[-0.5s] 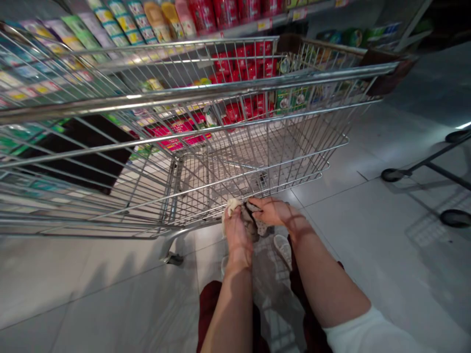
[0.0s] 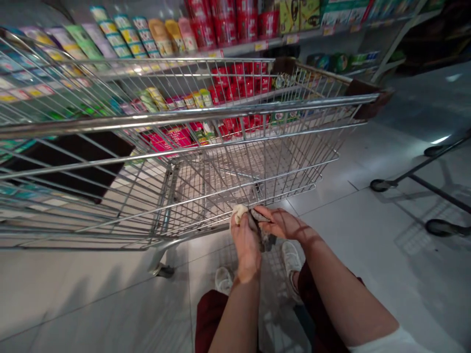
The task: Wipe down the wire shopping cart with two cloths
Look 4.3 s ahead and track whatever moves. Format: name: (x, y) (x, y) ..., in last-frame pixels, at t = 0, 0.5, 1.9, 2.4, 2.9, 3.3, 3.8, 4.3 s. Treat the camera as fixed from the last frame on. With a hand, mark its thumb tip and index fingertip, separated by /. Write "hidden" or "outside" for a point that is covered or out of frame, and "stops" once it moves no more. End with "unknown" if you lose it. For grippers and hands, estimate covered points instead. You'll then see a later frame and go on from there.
cream cloth: (238, 214) hidden (257, 209) (264, 209) (264, 208) (253, 212) (242, 211) (246, 211)
grey cloth: hidden (259, 228) (270, 226) (274, 215) (271, 216) (263, 221) (256, 221) (256, 223)
wire shopping cart: (195, 169) (202, 164) (206, 160) (207, 158) (204, 161) (202, 160) (197, 155) (196, 153)

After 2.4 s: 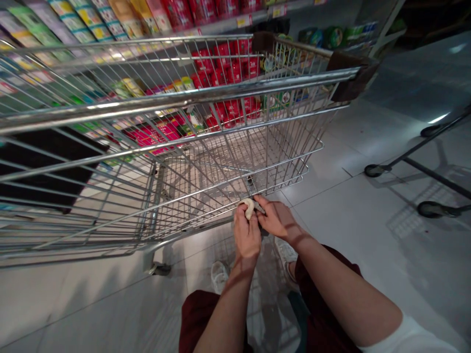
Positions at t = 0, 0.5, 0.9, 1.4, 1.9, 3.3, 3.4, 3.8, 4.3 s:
cream cloth: (249, 207) (249, 205) (238, 210) (227, 211) (231, 210) (244, 210) (245, 210) (249, 208) (254, 211)
grey cloth: (261, 212) (258, 212) (250, 218) (242, 220) (243, 221) (254, 216) (256, 214) (259, 216) (266, 214)
wire shopping cart: (184, 157) (181, 160) (179, 159) (172, 154) (172, 151) stops
left hand: (252, 212)/(251, 207) (252, 209)/(253, 209) (241, 212)/(242, 211) (229, 213)/(230, 212) (232, 213)/(232, 211) (246, 215)/(246, 211) (247, 215)/(247, 210) (252, 214)/(253, 213) (257, 215)/(256, 212)
right hand: (257, 212)/(252, 198) (255, 214)/(249, 203) (246, 220)/(240, 208) (245, 221)/(237, 205) (244, 225)/(236, 205) (254, 219)/(247, 210) (256, 216)/(249, 207) (259, 219)/(253, 208) (266, 213)/(260, 200)

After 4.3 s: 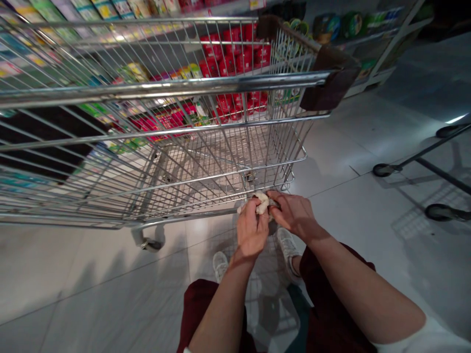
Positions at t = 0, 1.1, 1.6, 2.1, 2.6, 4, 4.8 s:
cream cloth: (261, 203) (276, 202) (280, 199) (272, 204) (234, 202) (234, 193) (227, 197)
grey cloth: (273, 207) (286, 209) (291, 199) (287, 217) (254, 206) (254, 188) (251, 194)
wire shopping cart: (183, 137) (182, 141) (183, 141) (168, 157) (174, 153) (175, 147) (176, 151)
left hand: (264, 208)/(263, 204) (279, 209)/(280, 206) (283, 205)/(282, 201) (274, 204)/(273, 202) (231, 198)/(229, 198) (238, 197)/(240, 197) (230, 201)/(231, 200)
right hand: (273, 206)/(267, 193) (286, 205)/(280, 193) (289, 202)/(285, 188) (285, 199)/(282, 190) (254, 206)/(243, 192) (243, 202)/(237, 187) (240, 209)/(231, 195)

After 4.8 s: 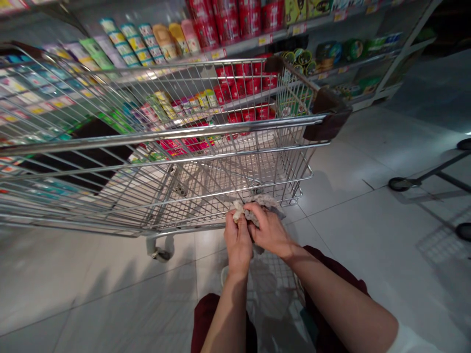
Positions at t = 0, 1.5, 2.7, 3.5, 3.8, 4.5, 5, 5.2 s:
cream cloth: (238, 210) (251, 210) (258, 207) (268, 205) (270, 204) (278, 204) (291, 200) (289, 201)
grey cloth: (261, 208) (267, 208) (281, 204) (291, 203) (287, 206) (294, 204) (305, 199) (302, 200)
left hand: (241, 214)/(242, 213) (254, 214)/(254, 212) (262, 207)/(262, 208) (271, 207)/(272, 206) (275, 210)/(274, 206) (281, 206)/(282, 204) (293, 203)/(293, 199) (290, 203)/(292, 201)
right hand: (251, 222)/(242, 208) (262, 219)/(254, 206) (263, 213)/(258, 201) (273, 210)/(268, 200) (278, 211)/(273, 200) (286, 208)/(283, 198) (296, 202)/(294, 193) (293, 204)/(292, 195)

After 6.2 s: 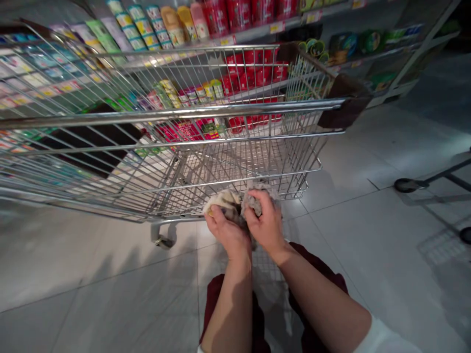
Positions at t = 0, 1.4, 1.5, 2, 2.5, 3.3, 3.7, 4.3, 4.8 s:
cream cloth: (222, 204) (264, 193) (265, 193) (263, 199) (263, 200) (256, 201) (257, 200) (254, 202) (233, 204)
grey cloth: (254, 200) (293, 196) (294, 195) (283, 197) (285, 202) (274, 201) (275, 204) (273, 201) (261, 205)
wire shopping cart: (200, 151) (213, 156) stops
left hand: (216, 205)/(220, 206) (265, 199)/(265, 194) (267, 200)/(266, 195) (264, 200)/(269, 205) (262, 206)/(265, 203) (257, 204)/(262, 204) (260, 207)/(259, 195) (257, 206)/(262, 205) (228, 209)/(236, 210)
right hand: (250, 208)/(247, 196) (283, 194)/(284, 187) (282, 196)/(282, 189) (275, 202)/(269, 194) (275, 204)/(270, 198) (267, 209)/(259, 202) (267, 208)/(259, 199) (264, 208)/(259, 201) (255, 216)/(246, 202)

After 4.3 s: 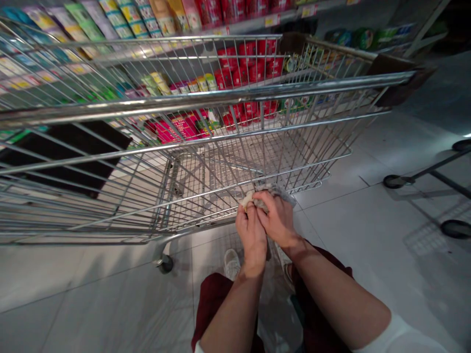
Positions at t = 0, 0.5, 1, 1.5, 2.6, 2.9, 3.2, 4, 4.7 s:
cream cloth: (247, 200) (226, 202) (232, 199) (239, 203) (219, 203) (220, 202) (226, 200) (246, 199) (230, 196)
grey cloth: (266, 198) (254, 203) (254, 198) (260, 199) (242, 201) (243, 201) (246, 199) (262, 198) (249, 195)
left hand: (250, 204)/(256, 203) (221, 207)/(229, 208) (237, 207)/(232, 195) (242, 203)/(246, 201) (218, 210)/(225, 203) (221, 207)/(228, 199) (226, 206)/(235, 204) (249, 203)/(255, 203) (237, 204)/(239, 196)
right hand: (258, 206)/(253, 199) (249, 214)/(239, 200) (248, 212)/(238, 199) (249, 211)/(243, 205) (236, 211)/(223, 200) (237, 209)/(225, 199) (241, 206)/(232, 198) (257, 205)/(253, 197) (240, 203)/(236, 191)

